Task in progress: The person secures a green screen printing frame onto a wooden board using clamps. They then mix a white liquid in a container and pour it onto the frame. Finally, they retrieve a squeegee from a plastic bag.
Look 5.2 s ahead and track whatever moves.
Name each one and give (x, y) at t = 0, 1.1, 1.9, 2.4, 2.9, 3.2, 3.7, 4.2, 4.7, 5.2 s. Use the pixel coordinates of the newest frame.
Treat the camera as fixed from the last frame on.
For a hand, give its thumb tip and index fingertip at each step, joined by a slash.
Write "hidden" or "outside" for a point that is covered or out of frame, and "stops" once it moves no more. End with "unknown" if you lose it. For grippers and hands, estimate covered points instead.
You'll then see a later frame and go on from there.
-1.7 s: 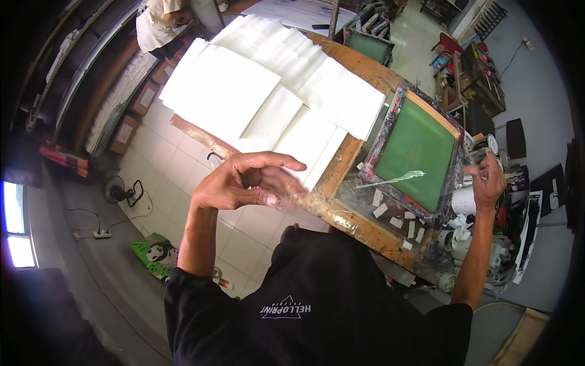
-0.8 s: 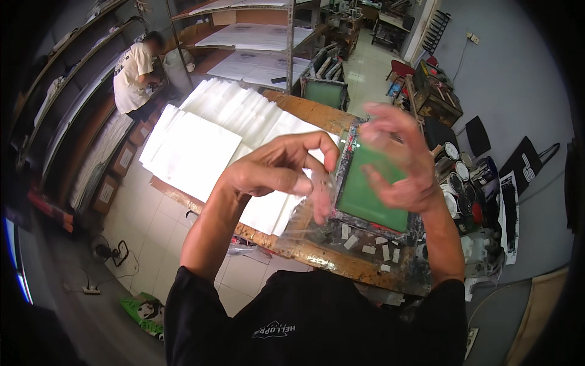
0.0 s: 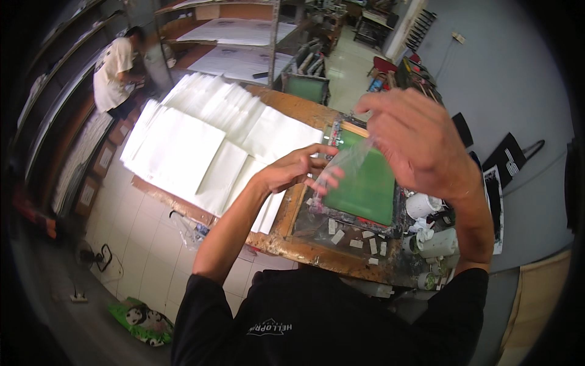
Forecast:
clear adhesive tape strip: (346, 165) (400, 146) (365, 140) stops
left hand: (307, 154)/(339, 153) (346, 167)/(345, 155) (325, 126)/(324, 122) (329, 122)/(325, 122) (335, 128)/(330, 125) (334, 129)/(328, 127) (334, 130)/(330, 128) (332, 129)/(328, 127) (330, 127)/(324, 127) (326, 128)/(321, 130)
right hand: (377, 142)/(377, 133) (449, 134)/(458, 129) (400, 151)/(403, 154) (397, 153)/(404, 154) (400, 154)/(405, 157) (399, 158)/(404, 161) (398, 155)/(403, 159) (397, 154)/(402, 157) (399, 157)/(402, 162) (399, 142)/(407, 145)

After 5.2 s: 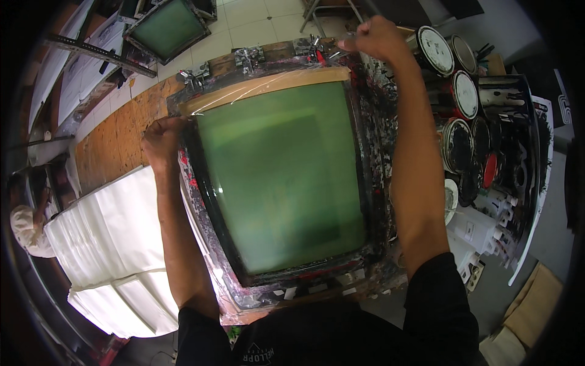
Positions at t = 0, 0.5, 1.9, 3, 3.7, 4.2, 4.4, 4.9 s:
left hand: (179, 119)/(177, 123) (174, 115)/(174, 118) (187, 117)/(181, 122) (188, 114)/(181, 118) (188, 114)/(182, 114) (188, 116)/(168, 110) (238, 115)/(212, 98) (231, 111)/(207, 97)
right hand: (340, 46)/(362, 42) (347, 24)/(359, 25) (348, 76)/(358, 86) (341, 82)/(354, 79) stops

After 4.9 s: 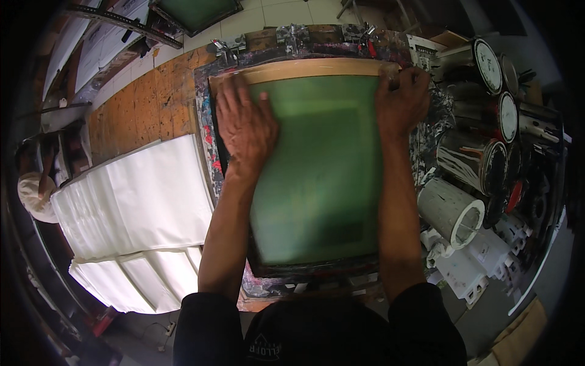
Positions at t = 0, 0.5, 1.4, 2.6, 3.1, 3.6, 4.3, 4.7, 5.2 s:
left hand: (265, 91)/(239, 73) (348, 105)/(360, 76) (363, 102)/(375, 73) (359, 107)/(372, 73) (358, 107)/(374, 75) (359, 100)/(388, 78) (375, 97)/(385, 74) (373, 92)/(381, 81) (369, 101)/(378, 91)
right hand: (383, 76)/(401, 73) (382, 74)/(395, 78) (367, 96)/(388, 85) (391, 81)/(392, 78) (384, 83)/(387, 79) (382, 95)/(380, 87) (391, 72)/(391, 66) (394, 68)/(392, 64) (394, 66)/(394, 66)

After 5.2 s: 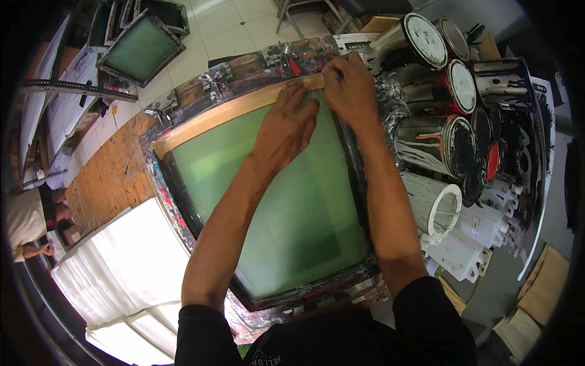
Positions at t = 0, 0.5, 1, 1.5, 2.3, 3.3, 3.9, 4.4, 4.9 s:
left hand: (310, 119)/(315, 106) (314, 117)/(317, 105) (315, 118)/(320, 98) (293, 116)/(300, 92) (299, 126)/(312, 90) (308, 126)/(322, 98) (242, 133)/(201, 119) (215, 126)/(171, 135) (179, 143)/(134, 142)
right hand: (326, 74)/(327, 73) (320, 74)/(327, 70) (350, 84)/(360, 61) (331, 97)/(336, 89) (337, 99)/(336, 86) (324, 84)/(354, 57) (328, 75)/(342, 55) (330, 73)/(345, 46) (201, 121)/(179, 114)

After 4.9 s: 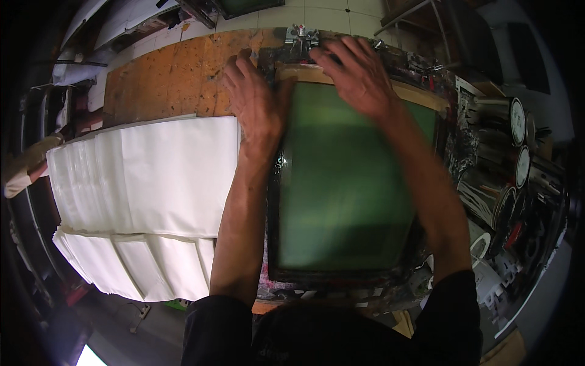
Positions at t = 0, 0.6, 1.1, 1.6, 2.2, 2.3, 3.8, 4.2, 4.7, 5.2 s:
left hand: (290, 80)/(246, 50) (288, 70)/(257, 57) (282, 69)/(279, 55) (282, 79)/(279, 74) (280, 77)/(262, 66) (281, 74)/(261, 62) (317, 91)/(302, 65) (332, 108)/(321, 80) (417, 130)/(429, 108) (422, 133)/(436, 111)
right hand: (326, 73)/(314, 53) (307, 62)/(307, 53) (302, 69)/(300, 62) (300, 59)/(301, 58) (282, 61)/(294, 52) (281, 61)/(293, 52) (396, 107)/(408, 90) (412, 117)/(430, 102) (437, 98)/(450, 93) (443, 106)/(449, 99)

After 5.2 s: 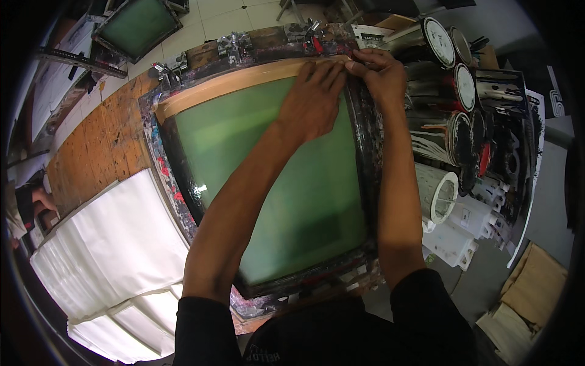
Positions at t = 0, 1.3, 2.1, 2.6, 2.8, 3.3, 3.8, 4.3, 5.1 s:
left hand: (336, 100)/(342, 71) (324, 91)/(325, 59) (232, 103)/(210, 84) (164, 113)/(140, 109) (162, 109)/(144, 107) (171, 104)/(143, 100) (170, 106)/(138, 100) (177, 105)/(140, 102) (160, 103)/(147, 98)
right hand: (350, 62)/(355, 52) (341, 53)/(351, 50) (337, 63)/(355, 54) (336, 62)/(356, 53) (340, 59)/(357, 49) (345, 64)/(362, 51) (221, 118)/(214, 102) (245, 105)/(238, 87) (379, 53)/(381, 59)

